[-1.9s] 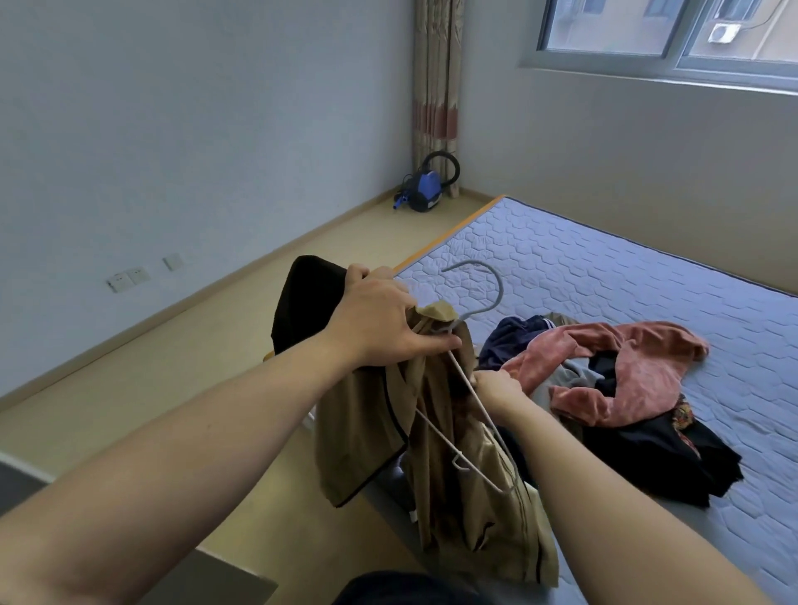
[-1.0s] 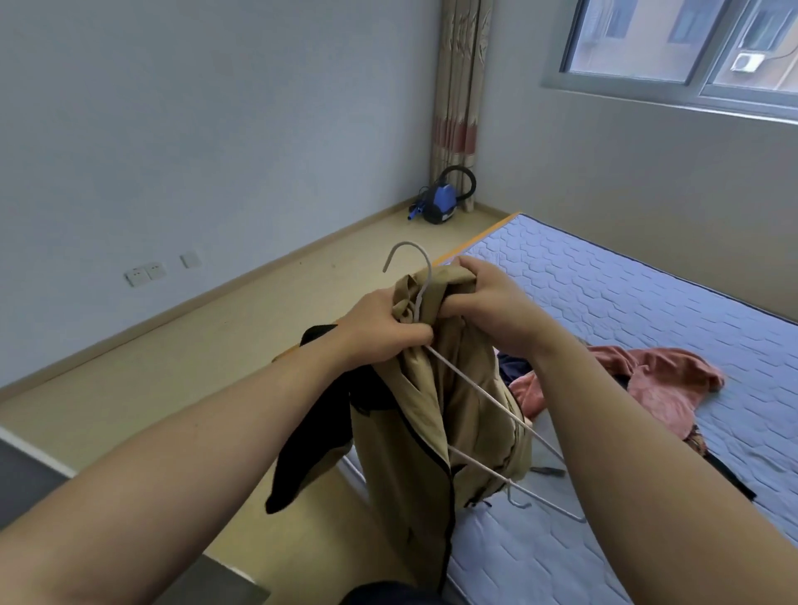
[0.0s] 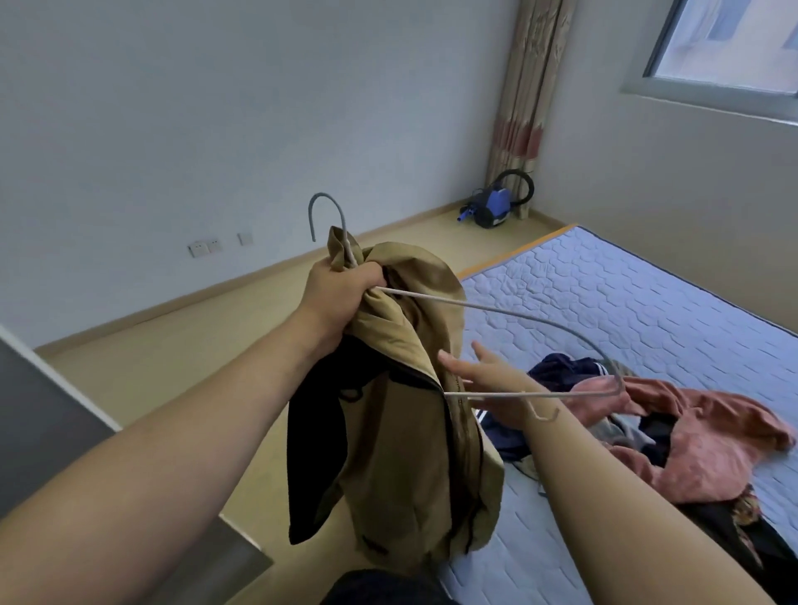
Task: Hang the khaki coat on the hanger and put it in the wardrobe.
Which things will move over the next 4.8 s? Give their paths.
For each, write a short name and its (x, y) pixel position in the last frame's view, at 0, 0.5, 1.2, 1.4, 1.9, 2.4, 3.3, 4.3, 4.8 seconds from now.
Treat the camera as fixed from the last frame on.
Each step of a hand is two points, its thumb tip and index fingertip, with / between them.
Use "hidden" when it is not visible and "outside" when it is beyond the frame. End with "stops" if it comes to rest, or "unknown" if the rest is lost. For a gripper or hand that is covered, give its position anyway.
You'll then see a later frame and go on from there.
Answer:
khaki and black coat: (393, 405) (309, 426) outside outside outside outside hidden hidden hidden
white wire hanger: (380, 289) (212, 331) outside outside hidden hidden hidden hidden hidden
left hand: (378, 284)/(370, 279) (227, 326)/(208, 334) outside outside unknown
right hand: (431, 358)/(464, 342) (358, 378)/(361, 375) (72, 564)/(90, 529) outside outside outside unknown

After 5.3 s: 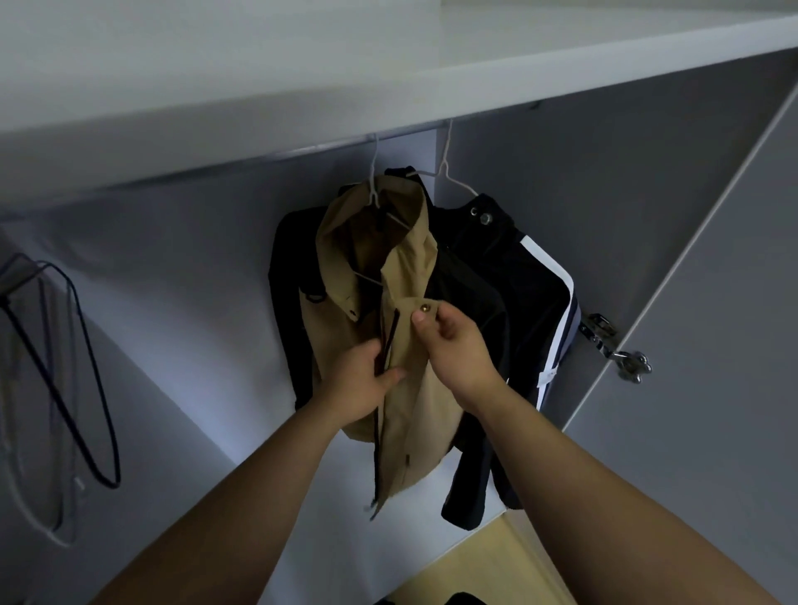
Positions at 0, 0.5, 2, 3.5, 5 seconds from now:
khaki and black coat: (393, 337) (413, 340) (416, 324) (400, 380) (397, 375)
left hand: (406, 365)/(404, 355) (420, 333)/(420, 342) (434, 469)/(441, 458) (428, 456)/(429, 450) (418, 450)/(418, 439)
right hand: (418, 312)/(407, 318) (416, 443)/(423, 436) (495, 581)/(491, 581) (408, 509)/(408, 506) (413, 498)/(404, 498)

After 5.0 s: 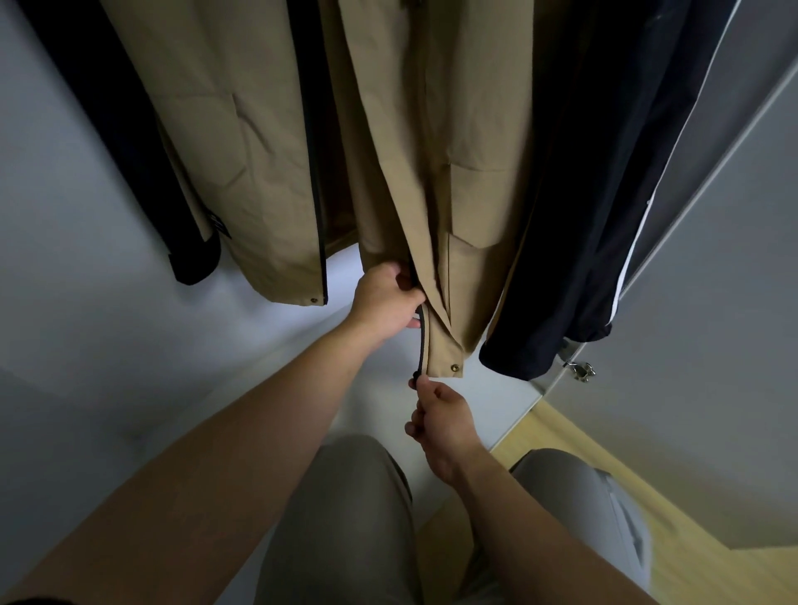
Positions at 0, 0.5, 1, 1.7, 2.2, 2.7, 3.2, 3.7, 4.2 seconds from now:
khaki and black coat: (362, 143) (365, 140) (372, 144) (375, 173) (377, 170) (379, 172) (383, 170) (382, 174) (372, 174)
left hand: (425, 289)/(421, 274) (362, 328)/(362, 326) (354, 325)/(353, 322) (380, 344)/(388, 356) (392, 352)/(390, 356) (390, 355)/(390, 359) (392, 358)/(371, 370) (387, 368)/(380, 354) (367, 367)/(355, 366)
right hand: (426, 380)/(410, 387) (414, 375)/(403, 378) (412, 367)/(401, 374) (403, 375)/(388, 379) (407, 371)/(394, 376) (402, 370)/(392, 371) (403, 367)/(394, 372) (397, 377)/(391, 371) (383, 381)/(391, 400)

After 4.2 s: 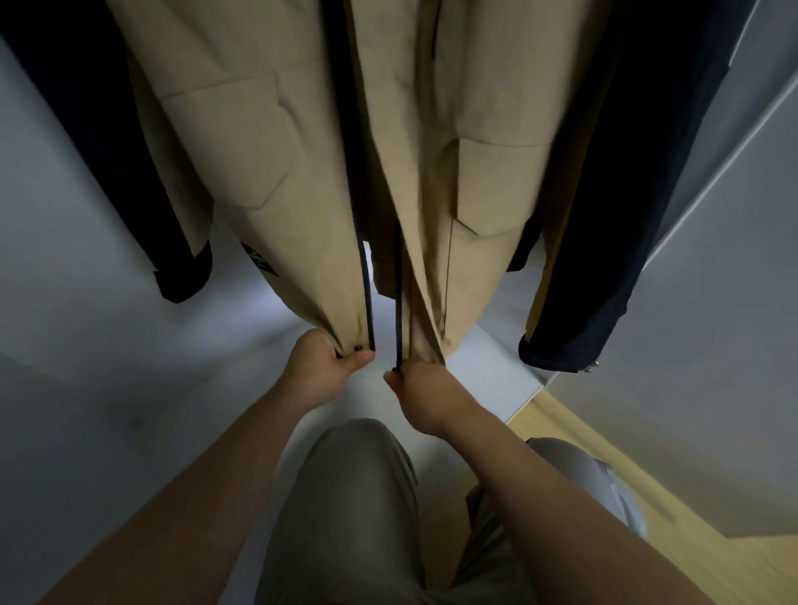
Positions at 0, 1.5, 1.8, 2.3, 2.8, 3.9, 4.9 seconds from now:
khaki and black coat: (380, 156) (370, 150) (372, 152) (374, 165) (373, 164) (381, 167) (372, 124)
left hand: (372, 353)/(360, 353) (389, 346)/(383, 341) (392, 339)/(387, 341) (373, 345)/(374, 345) (382, 343)/(375, 344) (385, 353)/(360, 373) (371, 336)/(354, 350)
right hand: (389, 368)/(395, 387) (386, 373)/(384, 385) (389, 376)/(386, 384) (391, 372)/(384, 381) (390, 370)/(381, 377) (388, 371)/(389, 372) (374, 272)/(373, 306)

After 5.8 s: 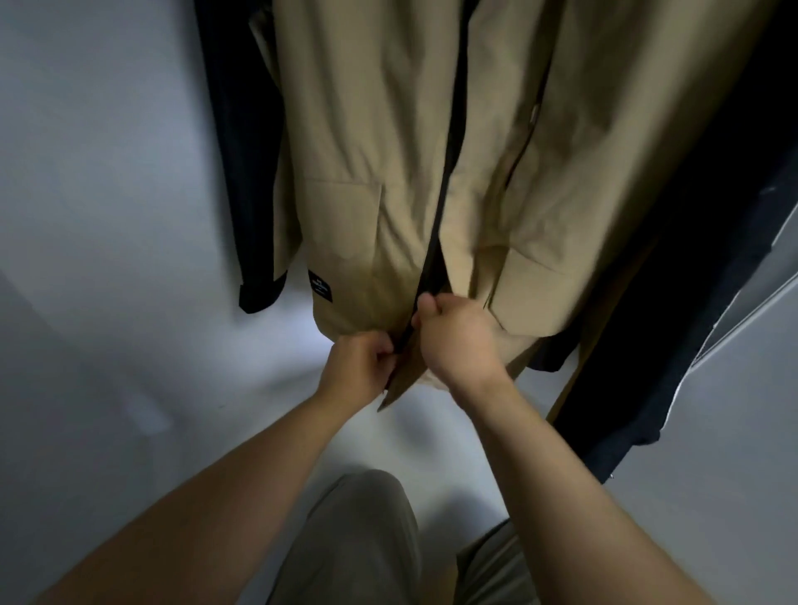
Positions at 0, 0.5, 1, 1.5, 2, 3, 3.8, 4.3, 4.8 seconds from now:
khaki and black coat: (461, 156) (468, 133) (487, 91) (491, 75) (499, 48) outside outside outside outside
left hand: (395, 352)/(389, 364) (427, 287)/(417, 298) (417, 270)/(402, 290) (477, 167)/(451, 192) (483, 133)/(442, 161) (509, 0)/(470, 54) outside outside outside
right hand: (423, 292)/(414, 321) (433, 263)/(424, 297) (474, 169)/(454, 214) (494, 132)/(468, 176) outside unknown

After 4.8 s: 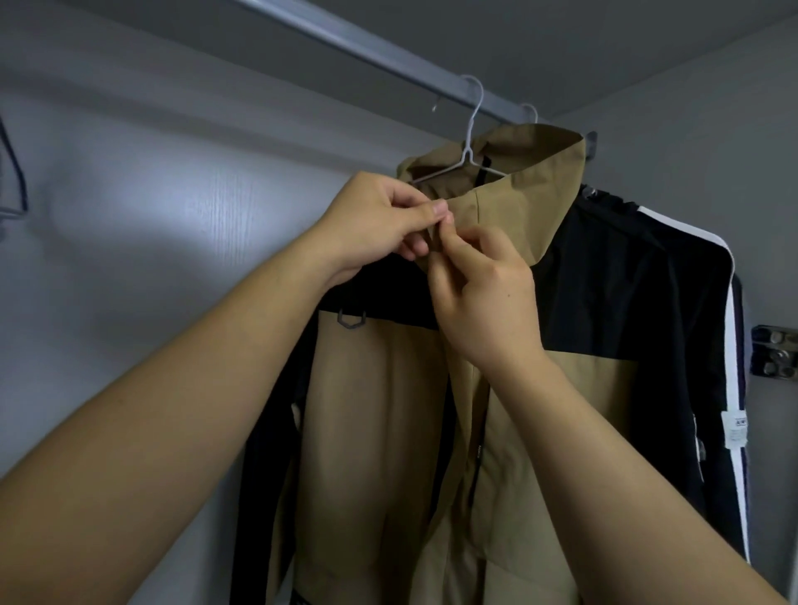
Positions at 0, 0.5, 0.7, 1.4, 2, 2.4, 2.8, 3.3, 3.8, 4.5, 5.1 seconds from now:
khaki and black coat: (461, 412) (456, 416) (440, 420) (443, 415) (434, 449) (449, 460) (449, 456) (449, 414) (469, 437) (466, 400) (474, 385)
left hand: (443, 211)/(443, 224) (451, 212)/(439, 218) (455, 258)/(430, 212) (401, 577)/(383, 578) outside outside outside (436, 577)/outside (570, 227)/(556, 192) (577, 196)/(552, 196) (552, 182)/(529, 187)
right hand: (443, 248)/(443, 216) (450, 302)/(445, 306) (447, 375)/(439, 378) outside outside outside outside (462, 591)/outside (644, 324)/(667, 295) (625, 241)/(621, 222) (635, 239)/(628, 253)

